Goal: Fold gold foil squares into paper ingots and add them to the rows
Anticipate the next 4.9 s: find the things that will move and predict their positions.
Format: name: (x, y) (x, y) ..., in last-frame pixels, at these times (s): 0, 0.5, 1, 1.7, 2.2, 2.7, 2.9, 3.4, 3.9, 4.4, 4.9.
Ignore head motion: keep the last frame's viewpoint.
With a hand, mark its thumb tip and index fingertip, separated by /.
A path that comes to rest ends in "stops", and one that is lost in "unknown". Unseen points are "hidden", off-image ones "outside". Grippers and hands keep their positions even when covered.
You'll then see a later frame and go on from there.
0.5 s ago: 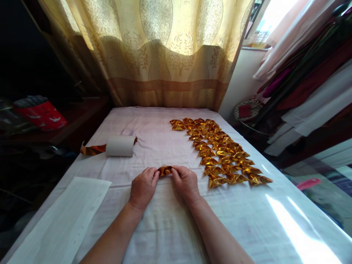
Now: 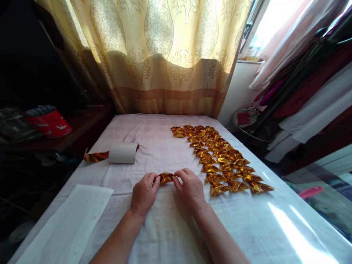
folded gold foil ingot: (166, 177) (182, 145) (181, 139) stops
gold foil square with white backing: (123, 153) (123, 153) (123, 153) (123, 153) (123, 153) (123, 152) (138, 149) (159, 173) (172, 188) (169, 183) (172, 187)
left hand: (158, 177)/(159, 179) (155, 173)/(154, 184) (155, 173)/(155, 184) (134, 166)/(141, 178) (116, 165)/(130, 174) (118, 165)/(131, 173) (117, 166)/(125, 167) (150, 171)/(148, 164) (165, 185)/(172, 182) (167, 190)/(175, 190) (159, 188)/(163, 194)
right hand: (175, 177)/(173, 178) (188, 144)/(188, 145) (188, 138)/(188, 139) (161, 152)/(159, 151) (130, 160)/(132, 144) (134, 155)/(133, 150) (146, 156)/(145, 152) (170, 187)/(169, 171) (179, 187)/(185, 164) (186, 187)/(184, 186) (183, 175)/(181, 169)

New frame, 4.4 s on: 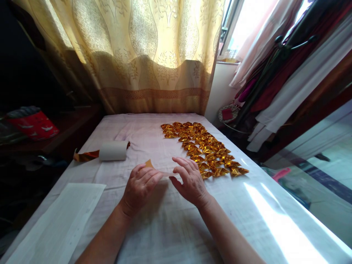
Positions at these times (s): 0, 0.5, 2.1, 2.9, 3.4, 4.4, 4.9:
gold foil square with white backing: (157, 172) (162, 178) (164, 203) (162, 193) (162, 192) (165, 186) (165, 186)
left hand: (156, 178)/(163, 178) (150, 180)/(154, 185) (165, 196)/(169, 203) (156, 188)/(155, 186) (156, 188)/(155, 188) (156, 182)/(157, 184) (156, 182)/(157, 183)
right hand: (172, 175)/(171, 174) (171, 166)/(170, 161) (179, 206)/(176, 210) (172, 185)/(171, 180) (168, 187)/(170, 182) (174, 181)/(171, 178) (174, 178)/(171, 179)

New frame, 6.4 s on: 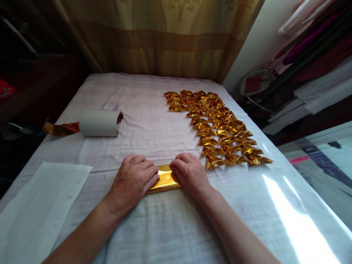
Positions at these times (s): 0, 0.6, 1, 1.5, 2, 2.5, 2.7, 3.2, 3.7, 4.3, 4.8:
left hand: (159, 175)/(158, 172) (161, 182)/(157, 178) (163, 186)/(157, 178) (170, 185)/(160, 176) (158, 186)/(160, 175) (146, 189)/(155, 171) (150, 188)/(155, 172) (149, 187)/(155, 181) (161, 194)/(157, 192) (150, 186)/(147, 189) (149, 184)/(146, 190)
right hand: (173, 166)/(171, 168) (165, 178)/(167, 174) (166, 185)/(167, 176) (178, 183)/(173, 177) (178, 183)/(172, 177) (178, 183)/(173, 178) (164, 205)/(156, 187) (181, 197)/(174, 186) (174, 188)/(172, 182) (175, 179)/(178, 181) (174, 175)/(180, 180)

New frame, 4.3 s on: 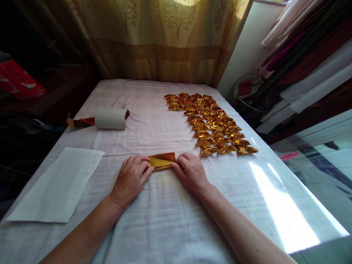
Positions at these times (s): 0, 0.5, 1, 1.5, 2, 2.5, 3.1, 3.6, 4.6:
left hand: (152, 167)/(150, 170) (151, 166)/(148, 171) (151, 166)/(148, 171) (150, 165)/(148, 165) (162, 177)/(166, 167) (146, 179)/(152, 169) stops
right hand: (173, 163)/(175, 166) (172, 161)/(177, 165) (172, 160)/(177, 165) (171, 161)/(173, 163) (169, 162)/(173, 162) (170, 162)/(172, 163) (154, 184)/(155, 165) (172, 176)/(173, 158) (175, 164)/(173, 154)

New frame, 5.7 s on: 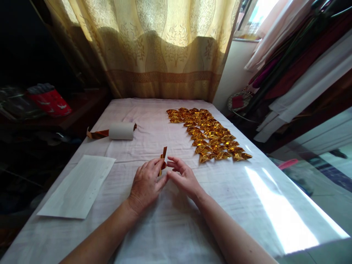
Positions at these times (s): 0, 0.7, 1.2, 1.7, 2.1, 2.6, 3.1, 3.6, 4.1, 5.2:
gold foil square with white backing: (163, 161) (168, 166) (168, 173) (168, 170) (169, 170) (168, 169) (168, 170) (169, 169) (168, 170) (170, 177)
left hand: (167, 172)/(166, 162) (157, 172)/(166, 171) (164, 193)/(163, 182) (161, 177)/(159, 178) (160, 175)/(160, 171) (172, 188)/(175, 180) (157, 189)/(163, 181) (158, 190)/(162, 181) (159, 178)/(161, 171) (159, 175)/(161, 165)
right hand: (167, 172)/(165, 159) (176, 170)/(172, 170) (175, 180)/(173, 179) (179, 174)/(180, 176) (179, 173)/(181, 173) (178, 173)/(180, 174) (181, 172)/(180, 173) (172, 194)/(168, 177) (178, 176)/(177, 167) (179, 168)/(178, 158)

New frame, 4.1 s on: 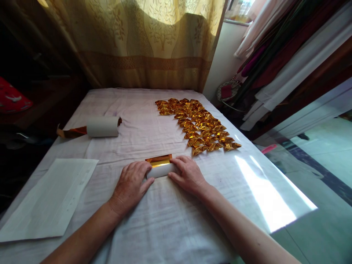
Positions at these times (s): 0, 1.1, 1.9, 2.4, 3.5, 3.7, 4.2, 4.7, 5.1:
gold foil square with white backing: (160, 166) (162, 175) (158, 171) (156, 171) stops
left hand: (151, 176)/(152, 169) (150, 174)/(152, 163) (157, 187)/(160, 175) (150, 176)/(152, 170) (162, 193)/(163, 177) stops
right hand: (171, 172)/(170, 162) (171, 164)/(170, 153) (169, 177)/(165, 175) (166, 171)/(165, 172) (166, 167)/(166, 169) (166, 167)/(165, 167) (167, 168)/(164, 164) (170, 171)/(166, 170) (165, 185)/(159, 170)

